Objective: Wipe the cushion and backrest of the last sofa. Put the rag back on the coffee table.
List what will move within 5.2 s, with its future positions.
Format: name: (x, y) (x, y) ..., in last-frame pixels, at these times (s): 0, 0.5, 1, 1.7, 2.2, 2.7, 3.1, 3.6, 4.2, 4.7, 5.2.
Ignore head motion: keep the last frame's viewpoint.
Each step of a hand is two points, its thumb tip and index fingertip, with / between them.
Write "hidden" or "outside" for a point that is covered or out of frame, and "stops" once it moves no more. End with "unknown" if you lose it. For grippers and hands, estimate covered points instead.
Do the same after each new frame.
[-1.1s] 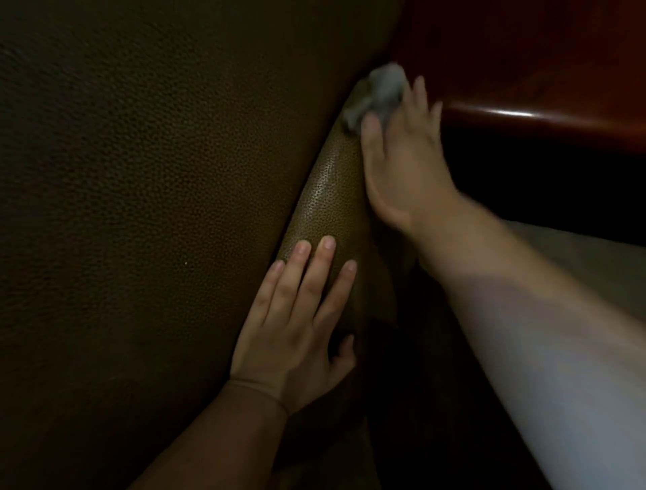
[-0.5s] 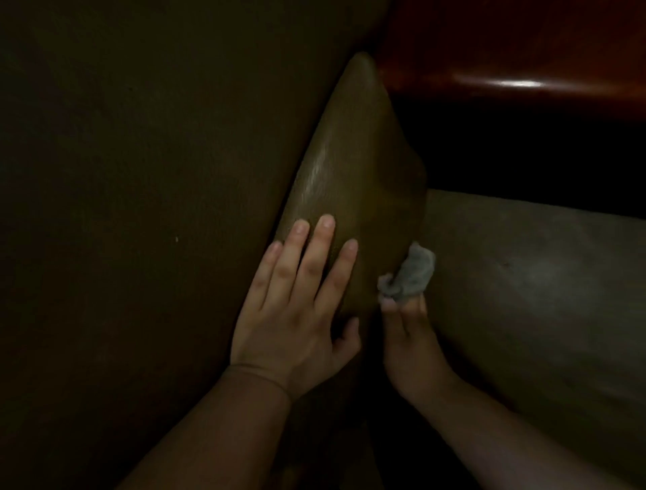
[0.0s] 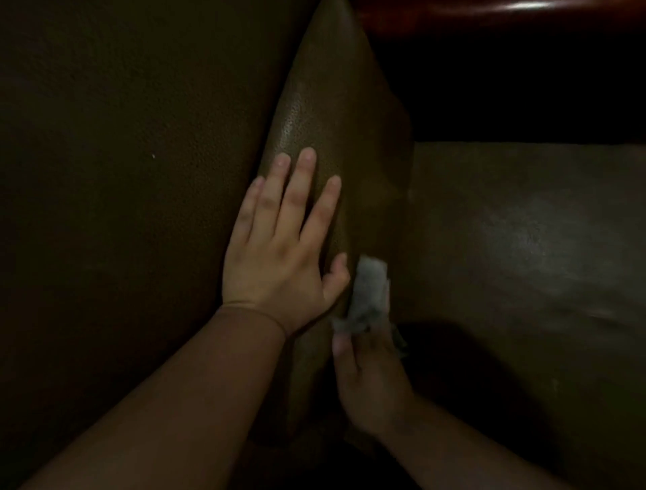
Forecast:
small gray rag: (367, 296) (339, 348) (356, 372) (341, 476) hidden hidden hidden hidden hidden hidden hidden
left hand: (334, 248)/(324, 173) (313, 312)/(305, 233) (268, 464)/(247, 401) outside/(262, 411) unknown
right hand: (334, 315)/(342, 307) (320, 377)/(346, 335) (326, 380)/(363, 368) outside/(335, 461) unknown

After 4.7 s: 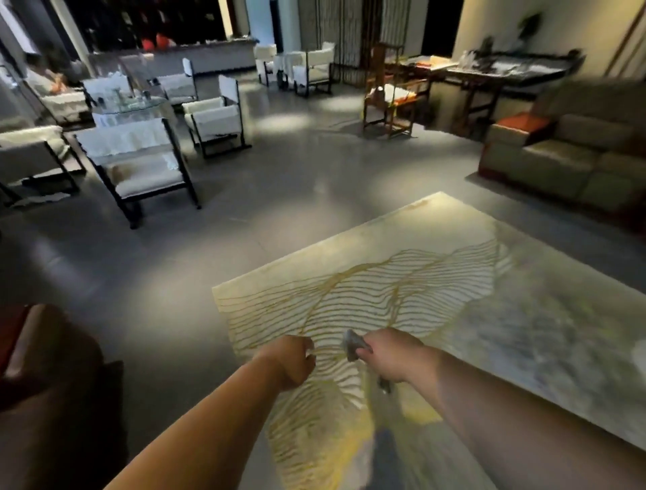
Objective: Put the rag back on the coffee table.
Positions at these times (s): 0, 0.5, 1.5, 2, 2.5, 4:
small gray rag: (355, 346) (566, 372) outside outside outside outside
left hand: (314, 355)/(312, 345) (498, 340)/(491, 331) outside outside outside outside
right hand: (356, 350)/(361, 351) (574, 395)/(576, 383) outside outside outside outside

